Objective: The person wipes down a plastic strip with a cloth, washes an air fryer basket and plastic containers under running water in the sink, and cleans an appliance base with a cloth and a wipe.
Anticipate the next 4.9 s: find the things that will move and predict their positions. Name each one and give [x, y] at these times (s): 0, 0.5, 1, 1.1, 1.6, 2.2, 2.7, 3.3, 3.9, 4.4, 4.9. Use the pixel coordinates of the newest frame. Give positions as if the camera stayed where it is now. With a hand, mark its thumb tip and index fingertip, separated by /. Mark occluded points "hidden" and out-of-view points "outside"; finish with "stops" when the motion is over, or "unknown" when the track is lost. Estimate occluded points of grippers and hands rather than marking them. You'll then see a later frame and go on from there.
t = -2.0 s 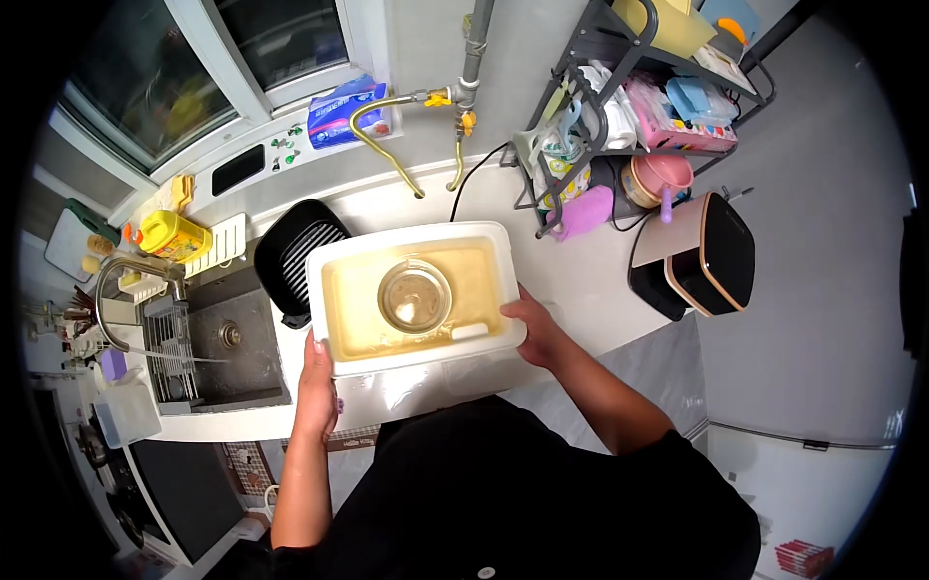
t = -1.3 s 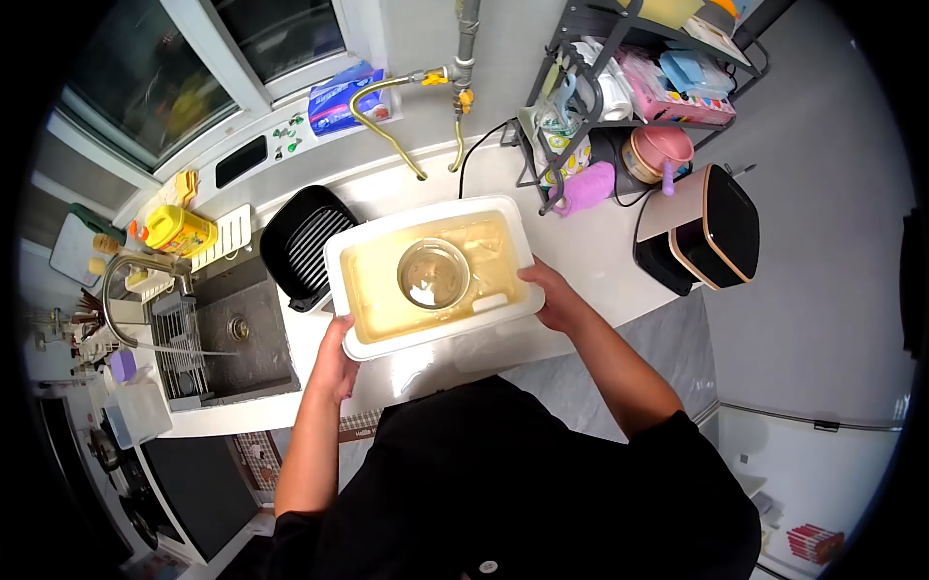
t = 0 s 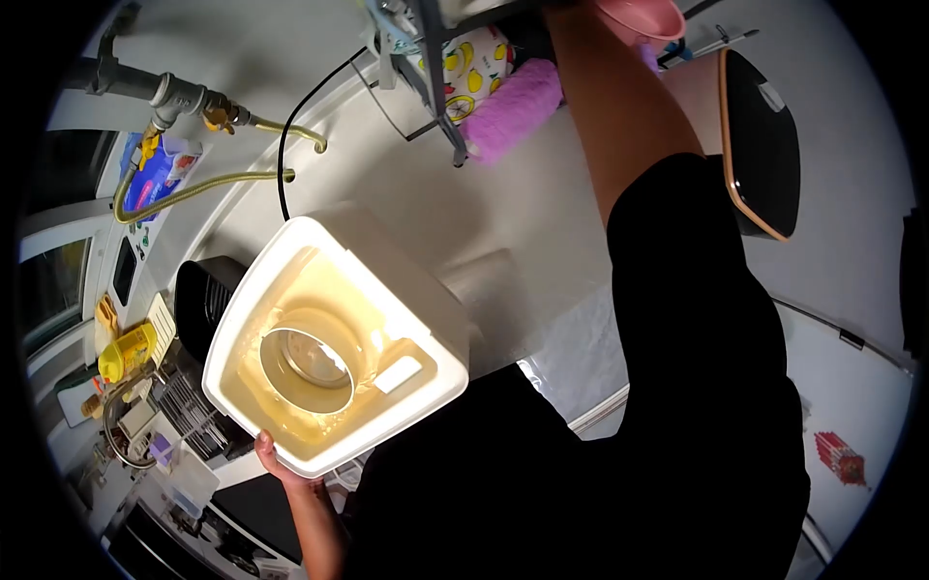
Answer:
white rectangular washer appliance: [328, 352] [318, 343] [324, 351] [327, 351] [324, 355] [332, 357] [315, 375] [297, 419] [292, 427] [265, 439] [238, 449]
black washer power cord: [295, 113] [295, 113] [295, 113] [295, 113] [295, 113] [311, 117] [274, 129] [282, 153] [231, 192] [264, 213] [264, 213]
black air fryer power cord: hidden hidden hidden [622, 95] [524, 167] stops
left hand: [261, 431]/[274, 402] [254, 432]/[266, 401] [258, 432]/[271, 402] [258, 430]/[273, 400] [257, 435]/[270, 403] [262, 442]/[278, 408] [259, 471]/[272, 434] [261, 504]/[269, 467] [265, 496]/[276, 467] [239, 481]/[251, 459] [205, 451]/[224, 435]
right hand: outside outside outside [543, 8]/outside [566, 14]/[569, 12] outside [526, 39]/[526, 29] [295, 102]/[301, 97] [258, 188]/[255, 165] [225, 353]/[226, 322] [263, 461]/[244, 409]

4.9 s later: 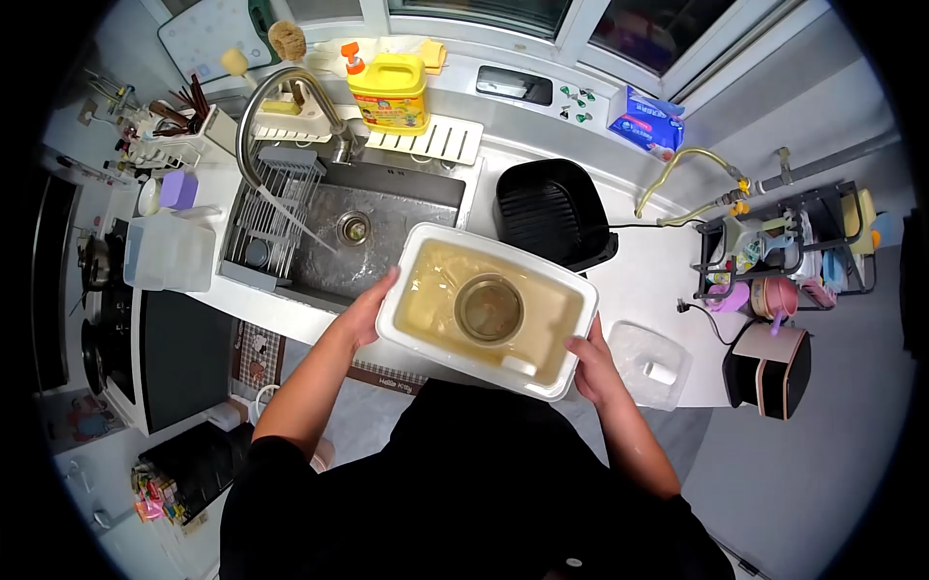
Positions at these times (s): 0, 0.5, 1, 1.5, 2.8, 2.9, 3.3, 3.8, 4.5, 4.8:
white rectangular washer appliance: [488, 310] [468, 295] [457, 287] [457, 279] [450, 256] [448, 254] [448, 253] [446, 253] [447, 254] [466, 252]
left hand: [393, 265]/[424, 279] [361, 259]/[406, 266] [376, 275]/[407, 274] [379, 282]/[415, 285] [378, 290]/[421, 294] [377, 289]/[420, 291] [378, 289]/[421, 293] [379, 291]/[421, 295] [384, 292]/[422, 296] [372, 274]/[417, 281]
right hand: [567, 344]/[579, 295] [539, 321]/[569, 287] [510, 265]/[560, 257] [508, 243]/[552, 226] [504, 185]/[524, 184] [500, 182]/[521, 182] [497, 173]/[521, 180] [493, 172]/[519, 180] [495, 177]/[519, 183] [562, 219]/[566, 190]

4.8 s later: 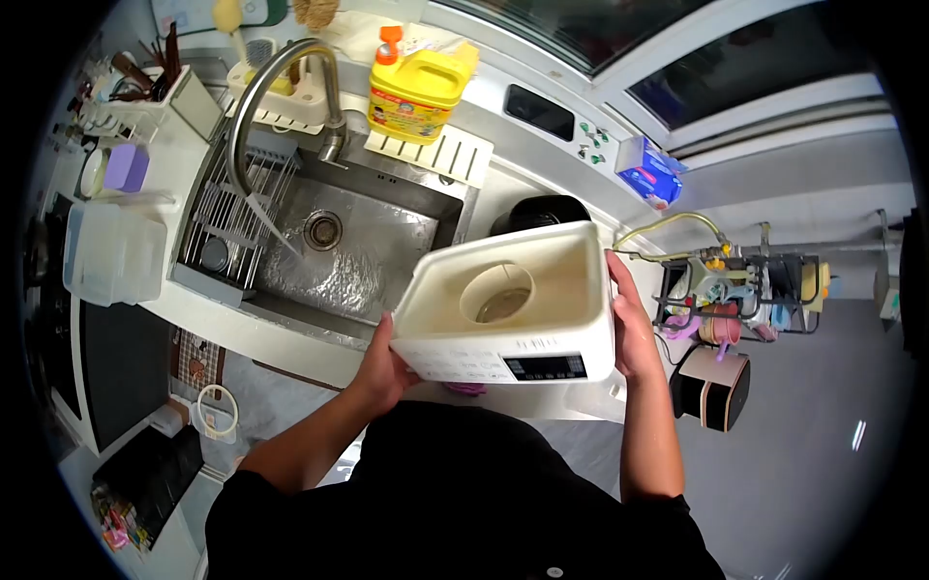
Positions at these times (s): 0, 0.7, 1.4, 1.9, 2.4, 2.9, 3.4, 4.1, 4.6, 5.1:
white rectangular washer appliance: [504, 304] [571, 343] [648, 333] [619, 314] [612, 313] [597, 319] [594, 322] [593, 321] [635, 329] [611, 322]
purple cloth: [464, 387] [473, 387] [480, 387] [597, 363] [614, 320] [615, 303] [623, 302] [621, 294] [675, 307] [647, 340]
left hand: [385, 313]/[428, 318] [521, 391]/[499, 336] [482, 401]/[491, 380] [597, 376]/[615, 354] [615, 328]/[615, 323] [625, 292]/[629, 288] [639, 296]/[642, 292] [637, 292]/[640, 287] [669, 299]/[672, 291] [625, 292]/[622, 291]
right hand: [617, 296]/[607, 256] [663, 382]/[663, 347] [711, 361]/[718, 336] [675, 332]/[675, 313] [668, 327]/[667, 310] [657, 327]/[655, 315] [655, 326]/[655, 311] [654, 325]/[656, 309] [691, 314]/[693, 308] [662, 348]/[660, 347]

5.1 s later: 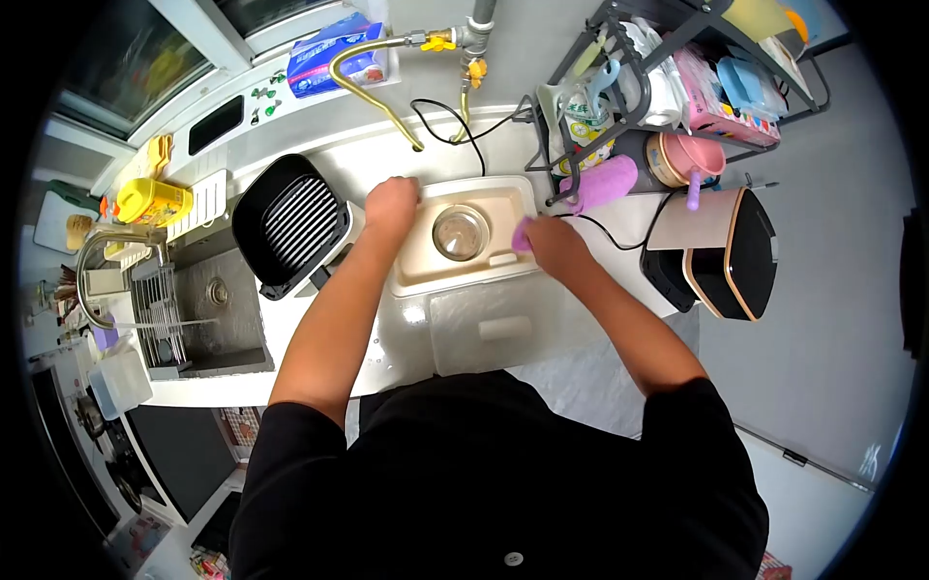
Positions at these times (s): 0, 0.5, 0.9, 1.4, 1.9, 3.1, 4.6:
purple cloth: [523, 235] [403, 279] [400, 279] [362, 344] [352, 342] stops
blue pack of wipes: [337, 58] [337, 58] [337, 58] [337, 58] [334, 59] [341, 68] [310, 61]
left hand: [412, 199]/[412, 200] [415, 197]/[410, 196] [375, 261]/[369, 237] [362, 375]/[351, 348] [296, 386]/[295, 370] [273, 382]/[273, 367] [239, 215]/[214, 160]
right hand: [534, 239]/[532, 239] [406, 289]/[402, 287] [394, 279]/[386, 276] [292, 45]/[290, 42] [306, 22]/[310, 22] [312, 58]/[322, 59] outside

